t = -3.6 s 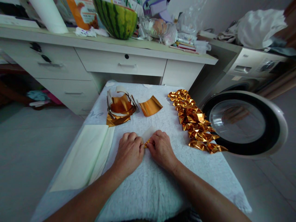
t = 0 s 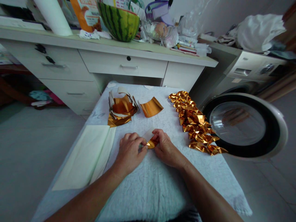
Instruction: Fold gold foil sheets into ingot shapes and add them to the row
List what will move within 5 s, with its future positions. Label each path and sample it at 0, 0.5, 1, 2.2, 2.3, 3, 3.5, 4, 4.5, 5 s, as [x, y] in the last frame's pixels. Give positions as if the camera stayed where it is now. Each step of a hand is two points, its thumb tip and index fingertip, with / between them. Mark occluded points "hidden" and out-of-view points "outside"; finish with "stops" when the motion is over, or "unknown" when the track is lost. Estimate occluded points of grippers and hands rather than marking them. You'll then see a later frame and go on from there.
gold foil sheet: [150, 143] [150, 140] [150, 140] [148, 137] [147, 137] [148, 132] [145, 136] [145, 138] stops
left hand: [144, 146]/[146, 146] [144, 145]/[143, 136] [145, 146]/[146, 136] [139, 133]/[135, 131] [138, 133]/[137, 133] [144, 137]/[143, 130] [141, 138]/[144, 127] [140, 140]/[147, 133] [140, 142]/[147, 134] [140, 145]/[147, 135]
right hand: [159, 148]/[152, 135] [160, 135]/[159, 130] [157, 138]/[156, 132] [154, 144]/[156, 135] [153, 144]/[154, 137] [153, 139]/[157, 135] [161, 146]/[153, 134] [155, 151]/[147, 152] [148, 149]/[145, 151] [148, 145]/[148, 147]

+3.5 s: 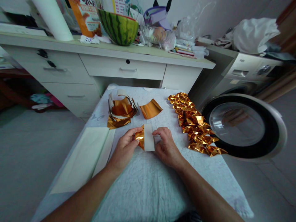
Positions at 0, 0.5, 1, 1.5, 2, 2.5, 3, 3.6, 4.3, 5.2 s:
left hand: [140, 140]/[143, 129] [140, 142]/[146, 134] [139, 144]/[146, 136] [139, 147]/[146, 136] [138, 148]/[141, 149] [139, 149]/[141, 149] stops
right hand: [160, 148]/[152, 136] [154, 153]/[146, 154] [147, 150]/[144, 153] [148, 146]/[148, 149] [147, 147]/[147, 148] [147, 148]/[147, 148] [147, 146]/[147, 148] [147, 146]/[147, 147] [148, 148]/[146, 147] [156, 146]/[152, 136]

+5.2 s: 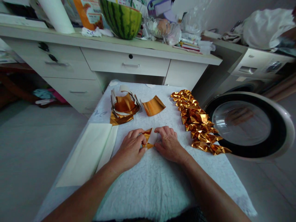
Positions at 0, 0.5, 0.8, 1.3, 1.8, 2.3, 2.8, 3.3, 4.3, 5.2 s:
left hand: [144, 147]/[145, 146] [144, 148]/[146, 147] [142, 146]/[145, 139] [143, 146]/[143, 144] [140, 134]/[141, 133] [141, 135]/[143, 136] [142, 138]/[148, 138] [143, 144]/[148, 145] [147, 150]/[148, 147] [146, 146]/[147, 148]
right hand: [159, 143]/[155, 133] [155, 134]/[150, 128] [156, 134]/[154, 134] [158, 136]/[157, 136] [156, 138]/[155, 138] [156, 141]/[152, 142] [156, 143]/[152, 145] [158, 151]/[152, 147] [155, 152]/[153, 149] [157, 146]/[154, 146]

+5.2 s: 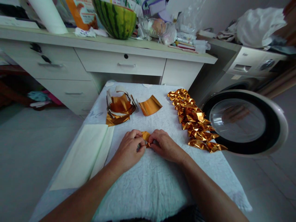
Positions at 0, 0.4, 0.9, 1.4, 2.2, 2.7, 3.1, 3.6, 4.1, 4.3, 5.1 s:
left hand: [143, 146]/[144, 148] [144, 144]/[145, 147] [144, 145]/[144, 148] [143, 145]/[144, 149] [143, 145]/[144, 145] [142, 146]/[145, 146] [142, 147]/[145, 145] [140, 147]/[145, 145] [141, 147]/[145, 146] [141, 147]/[144, 146] [136, 140]/[141, 138]

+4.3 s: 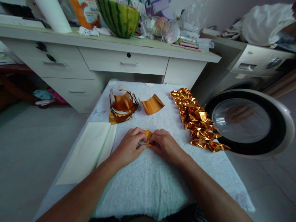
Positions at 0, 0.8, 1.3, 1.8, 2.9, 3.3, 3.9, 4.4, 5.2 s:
left hand: [144, 145]/[146, 144] [139, 138]/[143, 136] [144, 146]/[147, 144] [145, 143]/[146, 146] [146, 142]/[145, 144] [145, 141]/[144, 144] [145, 140]/[142, 144] stops
right hand: [151, 146]/[150, 145] [152, 146]/[153, 148] [159, 143]/[158, 145] [159, 145]/[157, 145] [159, 140]/[158, 144] [158, 139]/[159, 143] [158, 139]/[159, 142] stops

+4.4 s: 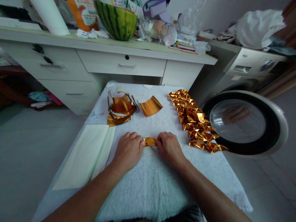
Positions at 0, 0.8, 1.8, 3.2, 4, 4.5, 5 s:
left hand: [144, 141]/[141, 146] [143, 141]/[140, 145] [141, 142]/[147, 142] [139, 143]/[146, 142] [139, 143]/[147, 142] [145, 147]/[146, 143] [145, 141]/[147, 140]
right hand: [157, 140]/[158, 143] [157, 140]/[158, 142] [157, 141]/[153, 144] [153, 142]/[156, 137] [164, 141]/[161, 137] [157, 145]/[153, 142] [157, 143]/[154, 141]

